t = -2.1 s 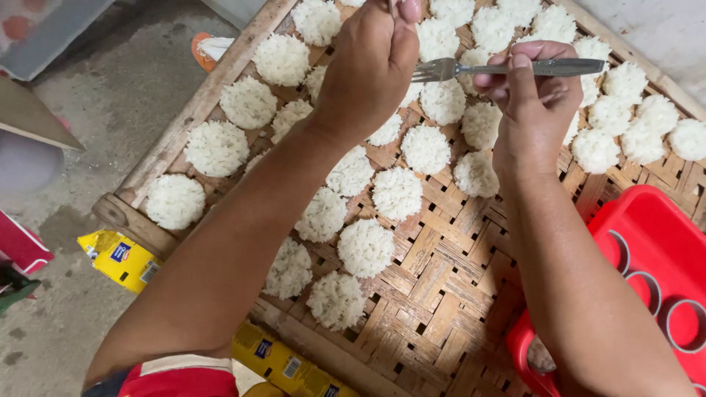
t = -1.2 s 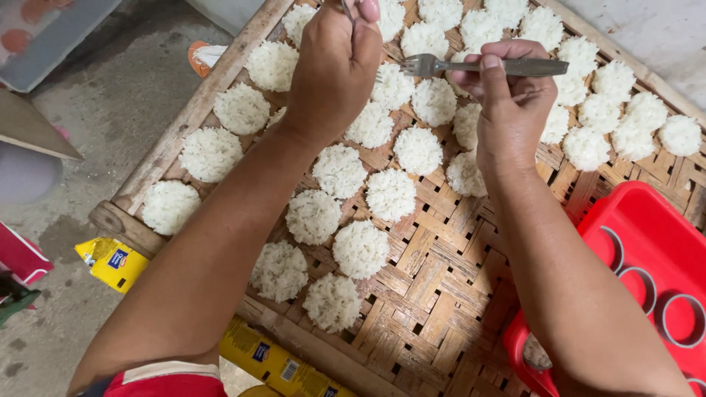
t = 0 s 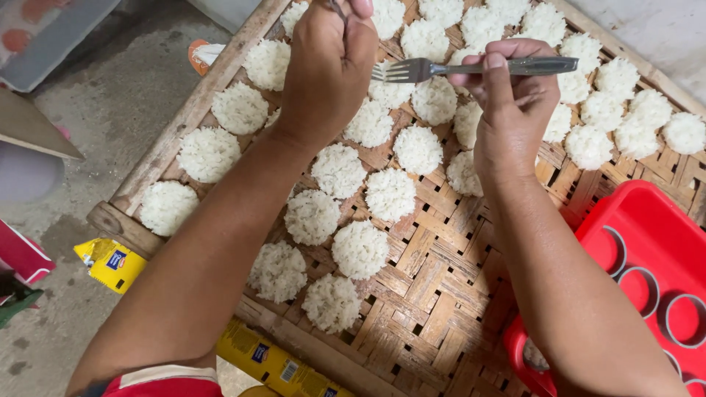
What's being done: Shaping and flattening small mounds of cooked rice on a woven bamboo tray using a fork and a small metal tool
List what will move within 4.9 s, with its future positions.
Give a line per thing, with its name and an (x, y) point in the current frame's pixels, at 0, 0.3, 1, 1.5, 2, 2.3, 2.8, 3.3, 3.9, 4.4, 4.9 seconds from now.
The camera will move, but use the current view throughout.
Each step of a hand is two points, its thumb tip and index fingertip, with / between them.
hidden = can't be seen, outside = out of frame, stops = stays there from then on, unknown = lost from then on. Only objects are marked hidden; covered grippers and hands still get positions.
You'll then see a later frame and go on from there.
metal fork: (479, 68) (476, 70) (470, 71) (465, 72) (457, 71) (436, 78) (467, 71) (466, 79) (447, 81) (449, 82) (459, 79)
metal fork: (343, 19) (338, 11) (338, 23) (336, 27) (303, 57) (293, 48) (312, 59) (310, 69) (310, 71) (309, 70) (316, 72)
left hand: (356, 21)/(371, 22) (348, 14)/(361, 13) (350, 22)/(364, 22) (352, 20)/(364, 27) (323, 54)/(332, 59) (310, 34)/(325, 46) (335, 58)/(338, 62) (326, 62)/(331, 71) (334, 62)/(337, 76) (330, 65)/(334, 71) (337, 72)/(338, 76)
right hand: (491, 54)/(495, 48) (487, 54)/(493, 49) (480, 54)/(483, 50) (475, 56)/(478, 53) (468, 52)/(471, 47) (446, 61)/(442, 62) (481, 52)/(482, 48) (477, 54)/(477, 54) (455, 57)/(456, 57) (453, 61)/(457, 58) (466, 53)/(468, 55)

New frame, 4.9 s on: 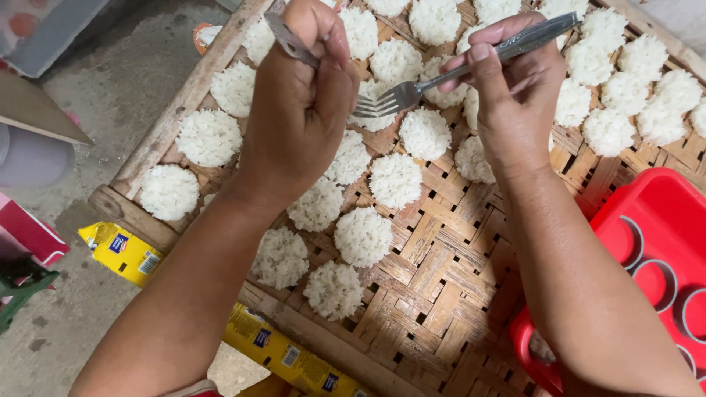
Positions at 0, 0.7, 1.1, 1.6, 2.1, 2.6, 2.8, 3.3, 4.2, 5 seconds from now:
metal fork: (469, 67) (494, 60) (490, 62) (483, 67) (478, 65) (472, 66) (476, 65) (472, 64) (460, 67) (455, 65)
metal fork: (314, 63) (339, 69) (352, 66) (342, 69) (329, 71) (324, 72) (318, 71) (305, 63) (307, 76) (293, 77)
left hand: (337, 62)/(338, 66) (356, 68)/(362, 69) (373, 61)/(381, 67) (351, 66)/(363, 66) (343, 70)/(351, 69) (343, 64)/(349, 72) (331, 65)/(342, 69) (325, 59)/(334, 64) (320, 75)/(332, 72) (315, 70)/(317, 73)
right hand: (477, 39)/(478, 40) (507, 31)/(510, 33) (504, 34)/(511, 35) (493, 37)/(493, 42) (488, 37)/(486, 41) (480, 38)/(481, 40) (487, 37)/(487, 38) (482, 39)/(480, 40) (469, 43)/(469, 42) (465, 43)/(466, 41)

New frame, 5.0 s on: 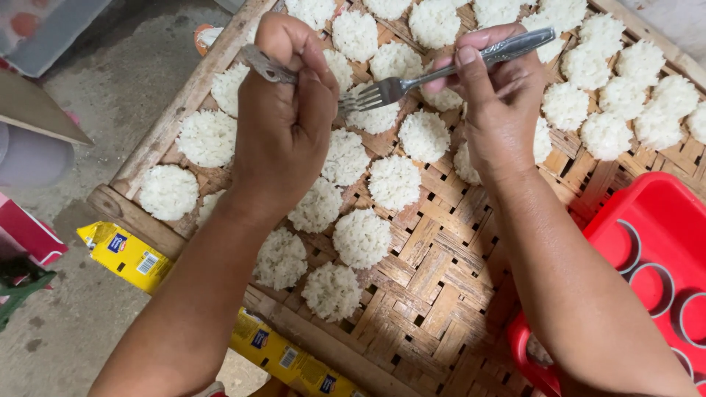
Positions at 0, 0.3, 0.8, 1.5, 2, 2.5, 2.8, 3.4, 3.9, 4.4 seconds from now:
metal fork: (453, 68) (455, 68) (461, 68) (473, 70) (478, 68) (473, 68) (459, 67) (456, 60) (439, 40) (420, 47)
metal fork: (293, 78) (297, 80) (303, 77) (323, 79) (332, 81) (325, 83) (321, 75) (302, 72) (239, 5) (267, 4)
left hand: (315, 72)/(317, 74) (314, 74)/(324, 74) (318, 73)/(328, 77) (342, 73)/(348, 81) (349, 80)/(356, 77) (341, 76)/(349, 81) (339, 71)/(351, 73) (320, 70)/(327, 70) (251, 2)/(269, 10) (282, 11)/(297, 12)
right hand: (464, 46)/(464, 45) (464, 44)/(465, 44) (470, 45)/(470, 42) (478, 44)/(482, 44) (485, 40)/(485, 42) (480, 42)/(480, 42) (468, 42)/(467, 42) (460, 39)/(464, 40) (450, 25)/(456, 18) (434, 24)/(441, 21)

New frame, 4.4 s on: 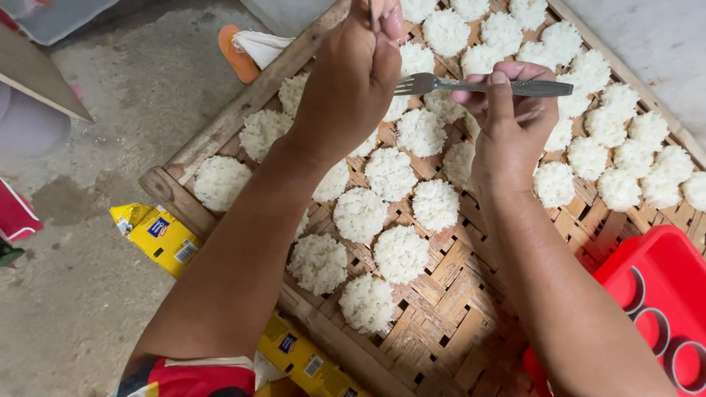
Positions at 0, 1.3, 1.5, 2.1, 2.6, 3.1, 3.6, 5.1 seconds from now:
metal fork: (480, 87) (476, 83) (482, 82) (474, 65) (470, 65) (449, 76) (474, 76) (461, 69)
metal fork: (374, 24) (357, 24) (358, 25) (345, 22) (349, 21) (367, 27) stops
left hand: (385, 33)/(398, 37) (370, 27)/(385, 29) (362, 35)/(379, 26) (354, 23)/(373, 25) (358, 24)/(370, 22) (368, 40)/(384, 33) (367, 47)/(386, 40) (374, 32)/(389, 33)
right hand: (497, 70)/(503, 70) (493, 70)/(497, 68) (499, 65)/(505, 63) (489, 51)/(492, 45) (484, 42)/(480, 49) (451, 55)/(448, 61) (486, 57)/(489, 59) (466, 49)/(461, 55)

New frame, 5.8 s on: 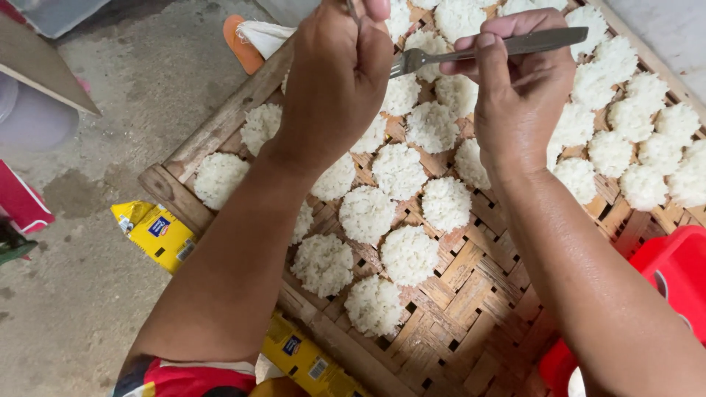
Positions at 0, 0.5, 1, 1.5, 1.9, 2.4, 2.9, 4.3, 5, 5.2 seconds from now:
metal fork: (478, 52) (488, 43) (480, 45) (474, 53) (476, 65) (488, 89) (523, 73) (526, 90) (561, 70) (517, 78)
metal fork: (355, 15) (356, 15) (356, 16) (330, 14) (338, 12) (372, 20) (374, 34) (399, 47) (379, 36) (384, 40)
left hand: (365, 22)/(382, 21) (363, 26)/(380, 20) (362, 26)/(379, 23) (342, 9)/(327, 51) (347, 9)/(325, 53) (381, 31)/(400, 34) (394, 32)/(408, 41) (418, 57)/(426, 62) (402, 33)/(415, 44) (406, 43)/(418, 50)
right hand: (490, 29)/(493, 31) (502, 20)/(502, 23) (478, 19)/(488, 49) (488, 23)/(482, 31) (485, 36)/(488, 41) (492, 65)/(498, 66) (528, 47)/(531, 64) (544, 57)/(539, 66) (596, 38)/(589, 49) (540, 55)/(529, 60)

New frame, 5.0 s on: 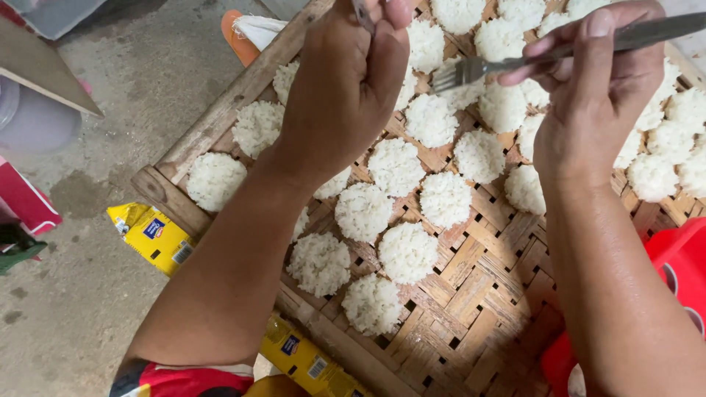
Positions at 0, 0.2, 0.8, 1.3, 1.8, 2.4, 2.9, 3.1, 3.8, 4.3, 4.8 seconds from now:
metal fork: (563, 52) (516, 63) (524, 72) (515, 64) (486, 66) (517, 56) (530, 48) (519, 51) (499, 58) (465, 71) (453, 76)
metal fork: (367, 22) (372, 26) (374, 26) (377, 30) (372, 29) (367, 34) (360, 26) (368, 32) (357, 24) (300, 4) hidden
left hand: (391, 18)/(406, 29) (396, 29)/(409, 35) (389, 33)/(402, 36) (394, 36)/(409, 39) (389, 31)/(406, 35) (380, 38)/(388, 44) (380, 22)/(383, 45) (392, 37)/(399, 44) (369, 37)/(380, 36) outside/(286, 43) (301, 4)/(297, 34)
right hand: (599, 16)/(592, 29) (540, 37)/(528, 43) (554, 37)/(542, 57) (536, 34)/(525, 44) (495, 43)/(488, 52) (549, 22)/(539, 36) (561, 16)/(551, 26) (549, 21)/(541, 33) (536, 30)/(527, 41) (492, 54)/(477, 48) (473, 58)/(463, 57)

